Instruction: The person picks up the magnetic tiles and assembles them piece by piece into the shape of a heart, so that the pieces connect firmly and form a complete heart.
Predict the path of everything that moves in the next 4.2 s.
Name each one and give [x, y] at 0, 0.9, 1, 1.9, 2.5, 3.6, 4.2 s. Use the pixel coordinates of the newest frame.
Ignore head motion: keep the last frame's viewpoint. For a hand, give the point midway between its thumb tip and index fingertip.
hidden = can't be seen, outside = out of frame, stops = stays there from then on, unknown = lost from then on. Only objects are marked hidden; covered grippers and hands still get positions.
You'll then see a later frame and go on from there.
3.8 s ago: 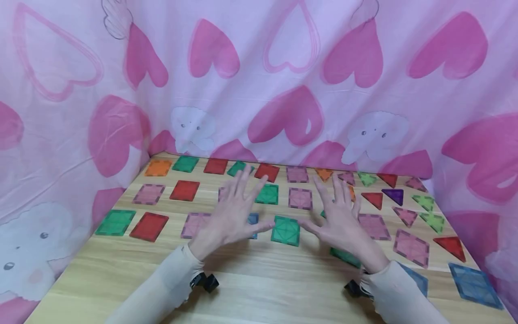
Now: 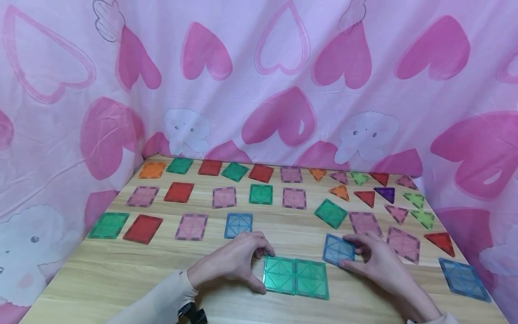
green square magnetic tile: [279, 274] [280, 274] [281, 275] [279, 272] [275, 273] [265, 265] [264, 265]
green square magnetic tile: [312, 279] [312, 279] [313, 279] [311, 279] [307, 278] [296, 266] [296, 266]
blue square magnetic tile: [339, 251] [310, 246] [311, 246] [310, 246] [306, 246] [293, 236] [293, 236]
blue square magnetic tile: [239, 225] [239, 225] [239, 225] [243, 227] [268, 237] stops
left hand: [272, 277] [273, 276] [273, 276] [245, 228] [269, 238] stops
right hand: [342, 252] [314, 245] [315, 246] [317, 250] [314, 250] [335, 216] [334, 210]

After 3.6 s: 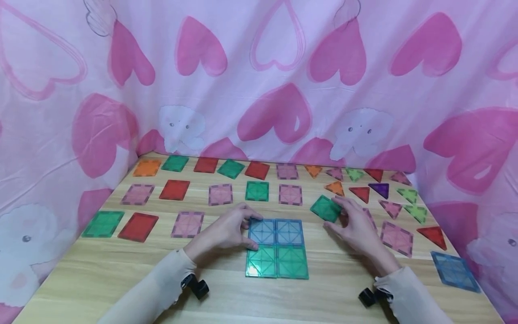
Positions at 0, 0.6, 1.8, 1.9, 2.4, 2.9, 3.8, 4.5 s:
green square magnetic tile: [326, 209] [326, 206] [312, 225] [312, 225] [312, 224] [311, 224] [308, 219] [308, 220]
pink square magnetic tile: [366, 217] [366, 217] [366, 217] [366, 217] [366, 217] [366, 217] [354, 225] [322, 252]
right hand: [331, 212] [329, 206] [314, 227] [314, 228] [320, 225] [358, 214] [356, 225] [324, 257]

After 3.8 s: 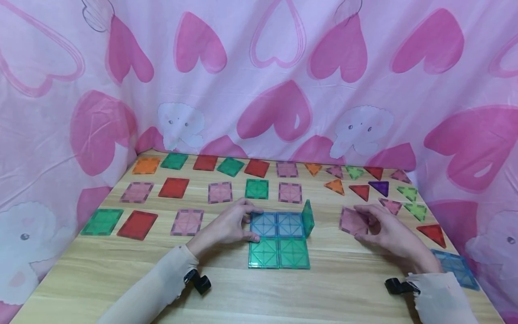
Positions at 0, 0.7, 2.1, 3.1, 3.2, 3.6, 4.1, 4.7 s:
green square magnetic tile: [263, 253] [264, 253] [281, 253] stops
blue square magnetic tile: [291, 225] [305, 229] stops
blue square magnetic tile: [263, 225] [264, 225] [277, 225] [279, 225] [279, 225] [280, 226] stops
green square magnetic tile: [308, 218] [308, 218] [304, 223] [303, 226] [303, 226] [303, 226] [305, 228] [301, 224]
pink square magnetic tile: [355, 223] [322, 251] [310, 251] [307, 253] [307, 253] [308, 253] [310, 257] [310, 257]
left hand: [263, 226] [263, 227] [277, 228] [281, 233] [285, 237] [289, 238] stops
right hand: [356, 223] [324, 255] [322, 251] [297, 243] [297, 244] [298, 244] [295, 229] [295, 223]

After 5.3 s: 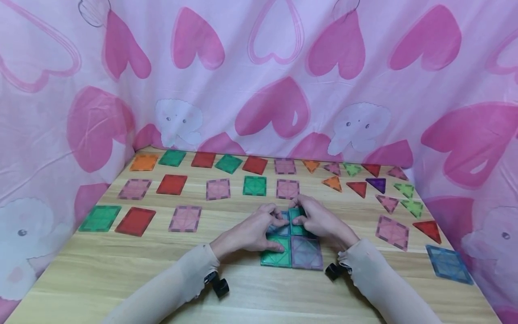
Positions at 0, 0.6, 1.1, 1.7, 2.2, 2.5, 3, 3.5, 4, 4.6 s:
green square magnetic tile: [299, 221] [303, 214] [327, 214] [321, 217] stops
pink square magnetic tile: [307, 253] [307, 253] [307, 253] [307, 253] [307, 253] [307, 253] [307, 253] [302, 254] [298, 256] [329, 256]
left hand: [289, 237] [289, 237] [290, 240] [312, 210] [319, 210] [320, 215] [315, 214] stops
right hand: [293, 216] [298, 205] [319, 216] [314, 219] [318, 223] [320, 230] [316, 254] [299, 255] [297, 259] [323, 258]

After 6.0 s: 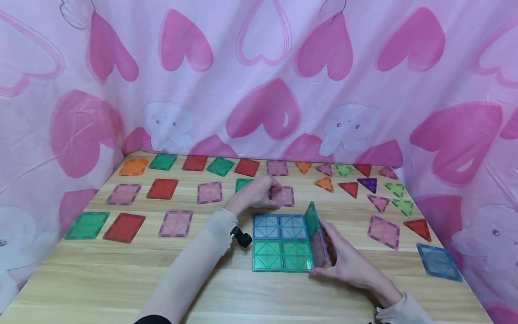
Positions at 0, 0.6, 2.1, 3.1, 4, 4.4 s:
green square magnetic tile: [267, 256] [267, 256] [267, 256] [267, 256] [268, 248] [271, 243]
green square magnetic tile: [298, 257] [298, 257] [298, 257] [298, 257] [298, 248] [299, 242]
blue square magnetic tile: [294, 227] [294, 227] [294, 227] [294, 227] [294, 220] [294, 216]
green square magnetic tile: [312, 220] [311, 220] [312, 219] [313, 219] [312, 213] [311, 208]
pink square magnetic tile: [319, 249] [319, 249] [319, 249] [319, 248] [318, 241] [319, 234]
pink square magnetic tile: [282, 196] [290, 196] [296, 206] [296, 206] [296, 201] [294, 196]
green square magnetic tile: [243, 185] [243, 185] [247, 189] [261, 194] [269, 201] [269, 196]
left hand: [284, 198] [285, 203] [245, 192] [254, 201] [259, 208] [257, 205]
right hand: [314, 243] [314, 243] [313, 243] [313, 243] [313, 238] [325, 233]

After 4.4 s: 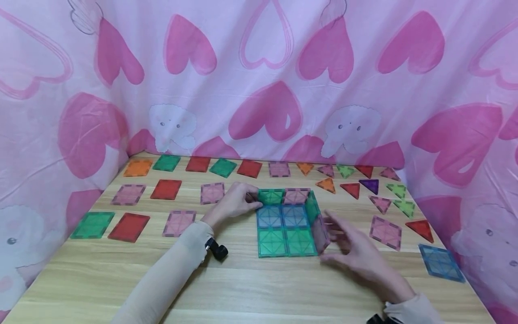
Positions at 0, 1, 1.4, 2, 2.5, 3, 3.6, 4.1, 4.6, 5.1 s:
pink square magnetic tile: [385, 232] [379, 237] [364, 244] [322, 255] [306, 252] stops
blue square magnetic tile: [441, 263] [441, 263] [441, 263] [441, 263] [441, 263] [441, 263] [441, 263] [441, 263] [441, 263] [407, 266]
right hand: [327, 233] [384, 237] [362, 246] [332, 257] [323, 257] [324, 253] [399, 222] [449, 247] [445, 256] [417, 259]

